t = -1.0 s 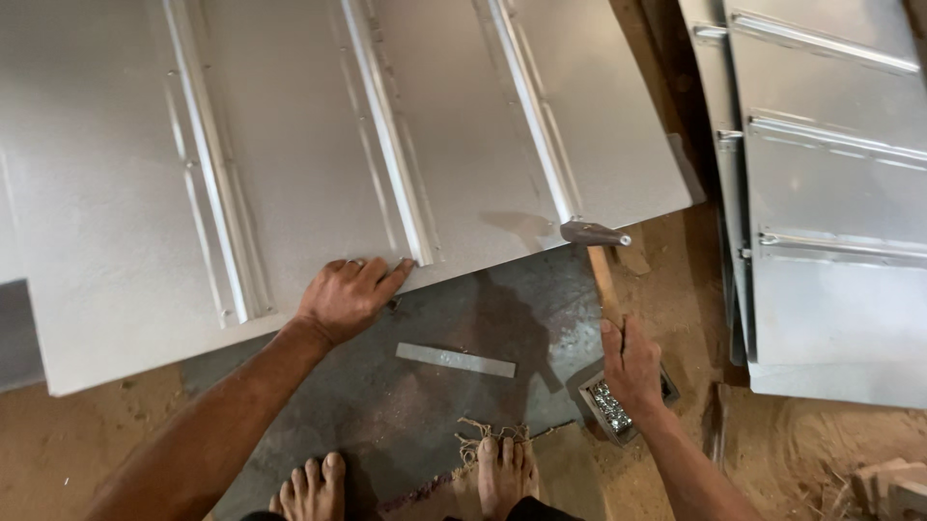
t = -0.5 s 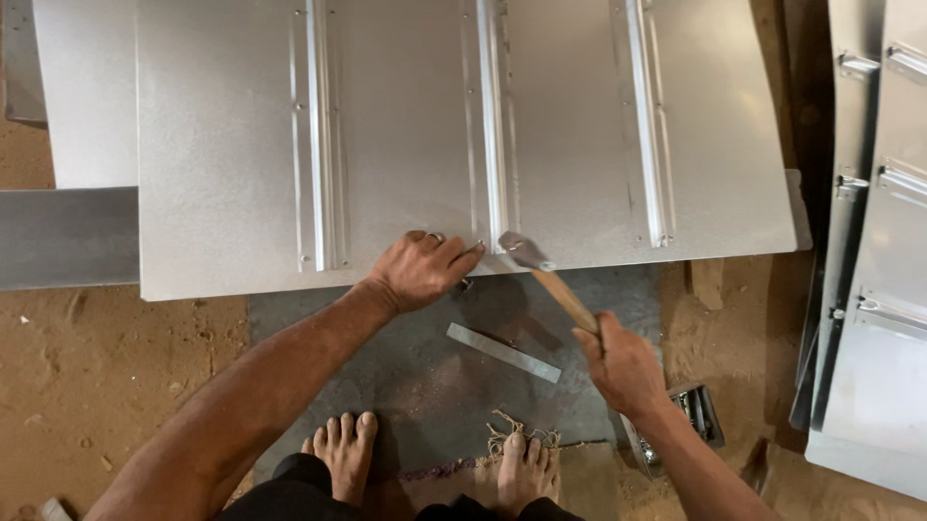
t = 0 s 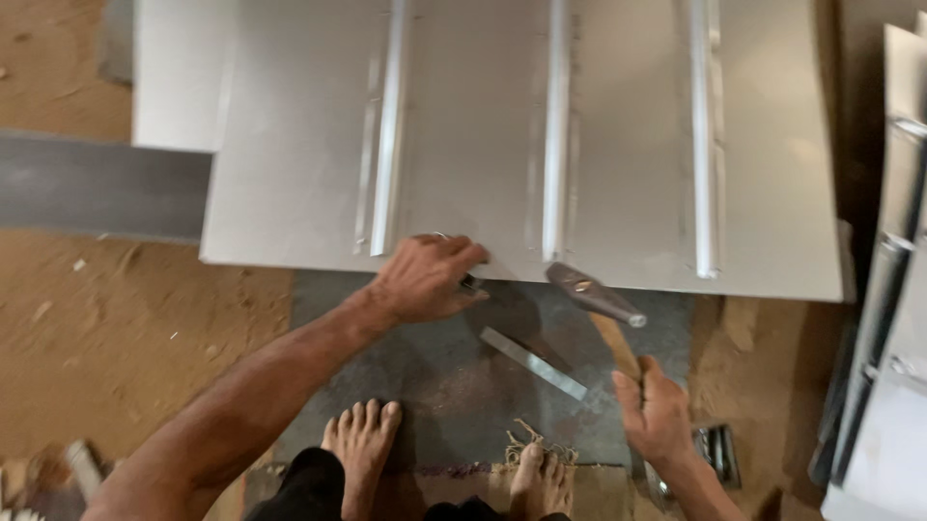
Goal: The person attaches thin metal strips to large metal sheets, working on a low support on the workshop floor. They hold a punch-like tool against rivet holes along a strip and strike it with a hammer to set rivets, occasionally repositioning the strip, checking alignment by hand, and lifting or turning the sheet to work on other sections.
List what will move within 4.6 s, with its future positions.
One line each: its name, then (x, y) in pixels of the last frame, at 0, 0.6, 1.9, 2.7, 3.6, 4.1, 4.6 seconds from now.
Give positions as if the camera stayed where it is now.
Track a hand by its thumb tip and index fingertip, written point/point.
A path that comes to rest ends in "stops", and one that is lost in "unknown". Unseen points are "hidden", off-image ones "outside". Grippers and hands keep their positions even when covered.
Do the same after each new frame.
large metal sheet with three strips: (529, 109) (529, 109) (529, 109) (441, 199) (503, 220) (514, 249) (491, 176)
wooden-handled hammer: (611, 330) (475, 274) hidden (518, 483) stops
small dark metal punch: (471, 284) (363, 255) (156, 105) hidden hidden hidden hidden
left hand: (473, 293)/(471, 258) (335, 247)/(343, 234) (247, 193)/(228, 196) (368, 428)/(370, 404) (366, 415)/(356, 413) (362, 404)/(377, 381) (482, 309)/(517, 300)
right hand: (616, 370)/(623, 370) (495, 307)/(512, 307) (564, 439)/(558, 437) (773, 361)/(774, 359) (688, 492)/(694, 492) (662, 493)/(660, 464) (719, 495)/(712, 496)

